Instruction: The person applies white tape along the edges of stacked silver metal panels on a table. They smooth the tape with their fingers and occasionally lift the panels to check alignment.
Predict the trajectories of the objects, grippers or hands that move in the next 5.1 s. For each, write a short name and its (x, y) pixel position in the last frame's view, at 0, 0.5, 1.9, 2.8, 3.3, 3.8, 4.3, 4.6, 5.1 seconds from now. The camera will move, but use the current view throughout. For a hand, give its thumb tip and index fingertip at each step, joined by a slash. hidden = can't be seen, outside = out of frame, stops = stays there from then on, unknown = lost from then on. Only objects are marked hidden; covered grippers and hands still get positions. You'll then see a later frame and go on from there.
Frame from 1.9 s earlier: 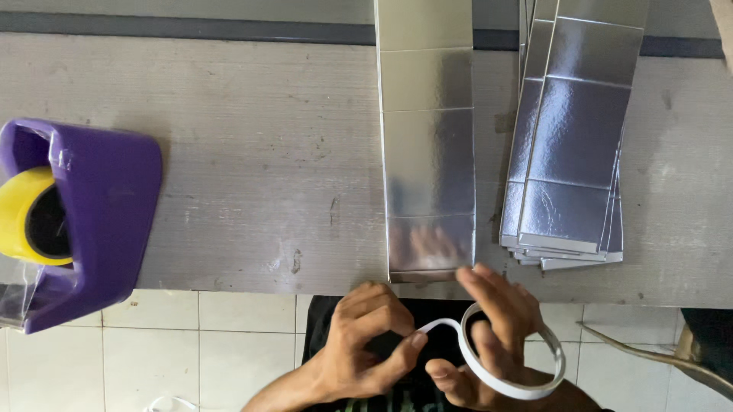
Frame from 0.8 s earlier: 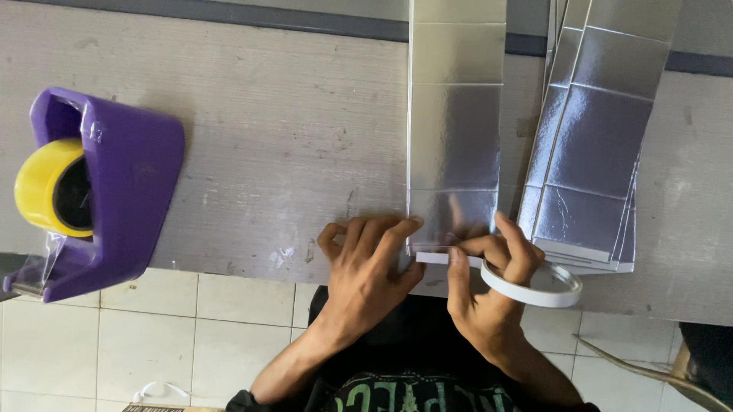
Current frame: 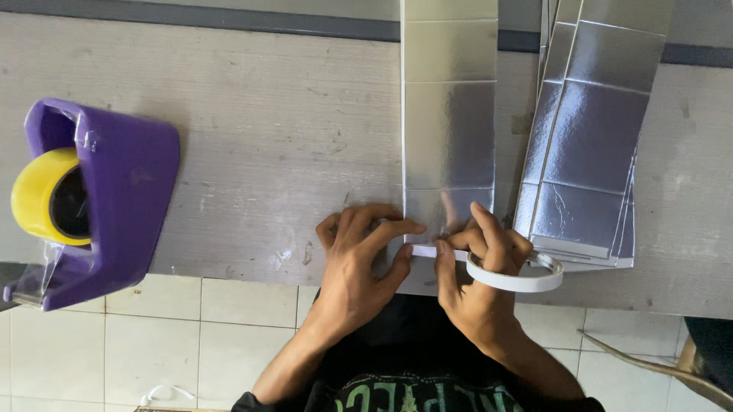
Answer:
white tape roll: (514, 270) (572, 269) (558, 277) (674, 353) (622, 280) outside (586, 288) (577, 293) (571, 299)
creased silver panel: (449, 97) (449, 97) (449, 97) (449, 97) (497, 100) (612, 95) stops
left hand: (408, 250)/(421, 229) (411, 249)/(425, 230) (469, 249)/(484, 206) (495, 259)/(501, 200) (523, 300)/(550, 258) (487, 284)/(497, 247) (492, 290)/(478, 288) (484, 283)/(469, 282) (470, 289)/(444, 258)
right hand: (442, 243)/(473, 207) (515, 263)/(560, 227) (480, 248)/(509, 225) (607, 318)/(615, 313) (547, 269)/(542, 281) (642, 239)/(661, 238) (509, 304)/(510, 238) (503, 320)/(495, 249) (536, 329)/(520, 264)

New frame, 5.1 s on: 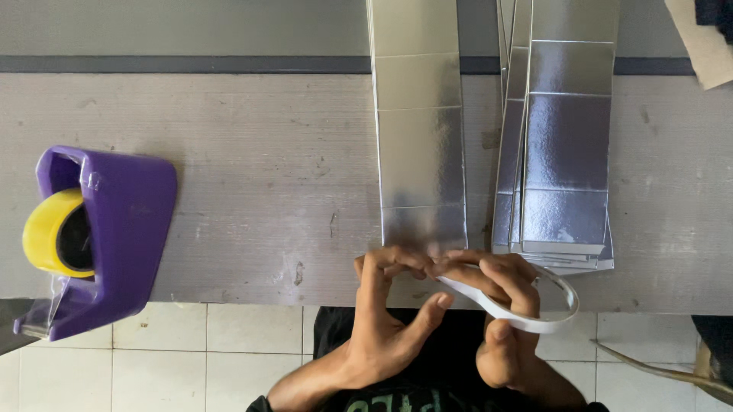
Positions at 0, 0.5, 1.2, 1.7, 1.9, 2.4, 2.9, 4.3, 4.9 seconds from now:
white tape roll: (530, 298) (497, 301) (474, 279) (473, 279) (486, 286) (533, 277) (531, 278) (534, 271) (533, 297)
left hand: (442, 296)/(418, 268) (415, 297)/(376, 283) (370, 273)/(398, 250) (383, 264)/(398, 249) (387, 261)/(398, 249) (387, 262)/(401, 249) (388, 261)/(401, 248) (456, 255)/(468, 208) (462, 255)/(469, 205)
right hand: (500, 329)/(484, 269) (443, 300)/(523, 265) (416, 262)/(438, 223) (414, 260)/(429, 222) (427, 274)/(447, 231) (479, 262)/(504, 235) (462, 259)/(489, 239) (485, 265)/(486, 236) (481, 273)/(491, 270)

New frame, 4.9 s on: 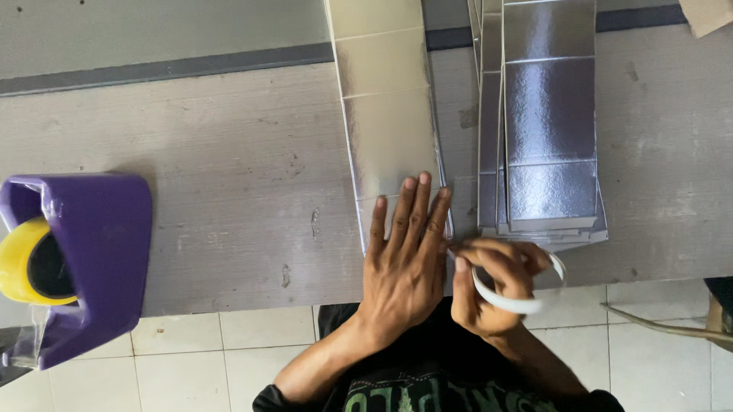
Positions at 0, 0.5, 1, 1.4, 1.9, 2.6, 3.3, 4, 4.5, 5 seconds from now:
white tape roll: (519, 282) (589, 294) (579, 256) (713, 255) (530, 279) (513, 286) (554, 275) (463, 265) (458, 270) (472, 271)
creased silver panel: (389, 108) (388, 108) (445, 112) (552, 85) stops
left hand: (444, 244)/(446, 191) (440, 258)/(442, 210) (481, 304)/(490, 260) (416, 285)/(409, 248) (445, 310)/(441, 284) (427, 309)/(403, 305) (396, 266)/(360, 228) (391, 276)/(375, 237) (361, 263)/(372, 237) (372, 261)/(380, 240)
right hand: (465, 260)/(474, 257) (524, 301)/(525, 287) (518, 261)/(519, 273) (701, 229)/(659, 218) (507, 325)/(458, 274) (454, 289)/(457, 253) (482, 261)/(497, 238) (398, 248)/(396, 230) (395, 245)/(394, 231) (407, 266)/(412, 226)

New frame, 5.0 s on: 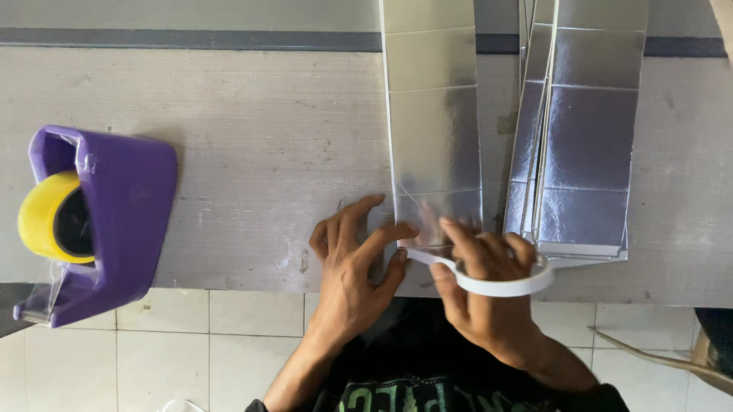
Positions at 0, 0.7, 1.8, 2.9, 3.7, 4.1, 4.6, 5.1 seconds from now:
white tape roll: (504, 275) (565, 270) (556, 269) (555, 271) (554, 272) (597, 359) (589, 289) (701, 274)
creased silver panel: (434, 104) (434, 104) (434, 104) (434, 104) (434, 104) (434, 104) (464, 106) (605, 103)
left hand: (401, 255)/(413, 234) (403, 253)/(417, 236) (408, 254)/(418, 232) (403, 259)/(420, 230) (475, 242)/(487, 192) (472, 240)/(485, 187) (492, 278)/(497, 217) (484, 285)/(496, 237)
right hand: (437, 263)/(447, 224) (480, 247)/(521, 220) (473, 245)/(505, 223) (474, 245)/(504, 225) (494, 251)/(501, 226) (555, 339)/(547, 335) (539, 293)/(505, 270) (621, 246)/(622, 256)

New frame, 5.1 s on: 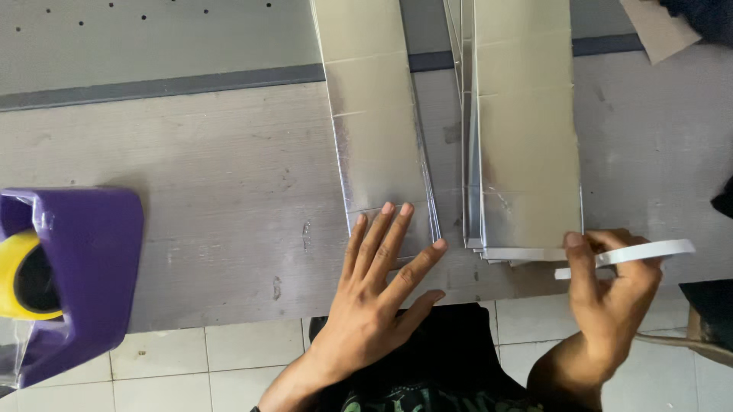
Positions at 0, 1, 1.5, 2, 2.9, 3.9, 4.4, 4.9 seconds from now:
white tape roll: (644, 253) (497, 302) (473, 274) (447, 271) (479, 281) (512, 274) (507, 273) (502, 269)
left hand: (441, 290)/(441, 244) (423, 310)/(414, 306) (318, 267)/(322, 257) (332, 282)/(356, 249) (356, 277)/(376, 251) (359, 271)/(379, 249) (364, 270)/(378, 252) (391, 268)/(409, 223)
right hand: (570, 235)/(575, 244) (427, 321)/(427, 271) (413, 268)/(430, 235) (388, 256)/(393, 227) (439, 295)/(447, 248) (433, 256)/(457, 233) (429, 259)/(452, 235) (450, 261)/(446, 238)

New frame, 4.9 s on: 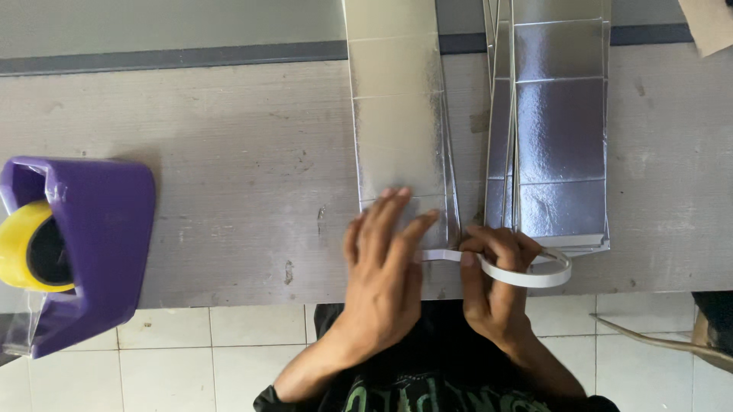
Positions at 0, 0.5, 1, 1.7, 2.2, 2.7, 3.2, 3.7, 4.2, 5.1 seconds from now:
white tape roll: (525, 268) (525, 287) (558, 284) (703, 281) (527, 291) (490, 267) (468, 262) (467, 264) (517, 268) (533, 271)
creased silver panel: (397, 110) (397, 110) (409, 110) (545, 101) (539, 103) stops
left hand: (408, 260)/(432, 215) (449, 247)/(446, 193) (456, 271)/(459, 223) (418, 270)/(414, 232) (452, 303)/(442, 299) (372, 276)/(363, 245) (375, 274)/(383, 238) (376, 261)/(392, 245) stops
right hand: (469, 256)/(467, 232) (467, 268)/(470, 262) (495, 299)/(483, 281) (616, 236)/(639, 228) (459, 327)/(449, 267) (432, 266)/(457, 225) (415, 259)/(429, 220) (413, 260)/(420, 220) (475, 275)/(485, 232) (457, 249)/(484, 226)

